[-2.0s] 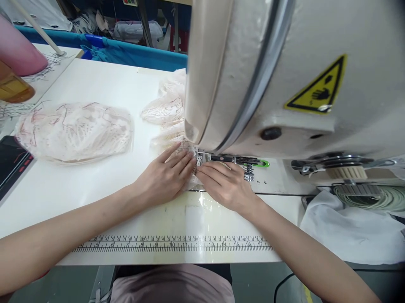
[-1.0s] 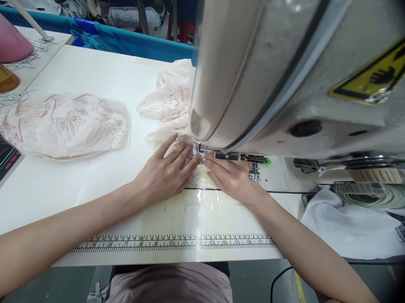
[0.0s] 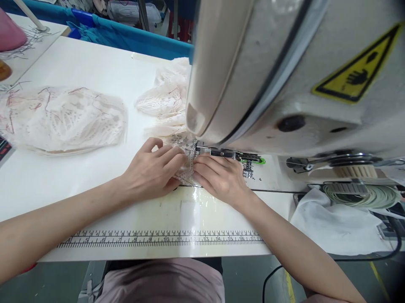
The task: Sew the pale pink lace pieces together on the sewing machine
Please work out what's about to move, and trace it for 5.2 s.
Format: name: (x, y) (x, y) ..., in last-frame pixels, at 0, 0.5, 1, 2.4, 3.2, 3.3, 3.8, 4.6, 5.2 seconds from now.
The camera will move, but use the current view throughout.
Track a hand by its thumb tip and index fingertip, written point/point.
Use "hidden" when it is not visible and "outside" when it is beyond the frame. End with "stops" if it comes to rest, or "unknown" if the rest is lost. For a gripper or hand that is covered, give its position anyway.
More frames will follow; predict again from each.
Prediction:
pale pink lace piece: (180, 146) (179, 145) (179, 144) (176, 141) (177, 141) (177, 139) (176, 136) (175, 132) (173, 131)
left hand: (178, 166)/(184, 164) (185, 172)/(175, 177) (185, 177)/(196, 161) (187, 174)/(196, 158) (187, 171)/(191, 166) (186, 168)/(188, 165) (184, 164)/(187, 161) (186, 167)/(196, 158) (185, 163)/(194, 159)
right hand: (200, 169)/(196, 168) (190, 180)/(188, 182) (192, 181)/(188, 183) (202, 174)/(196, 175) (205, 171)/(195, 172) (204, 172)/(195, 172) (198, 175)/(195, 168) (203, 169)/(200, 159) (203, 166)/(202, 156)

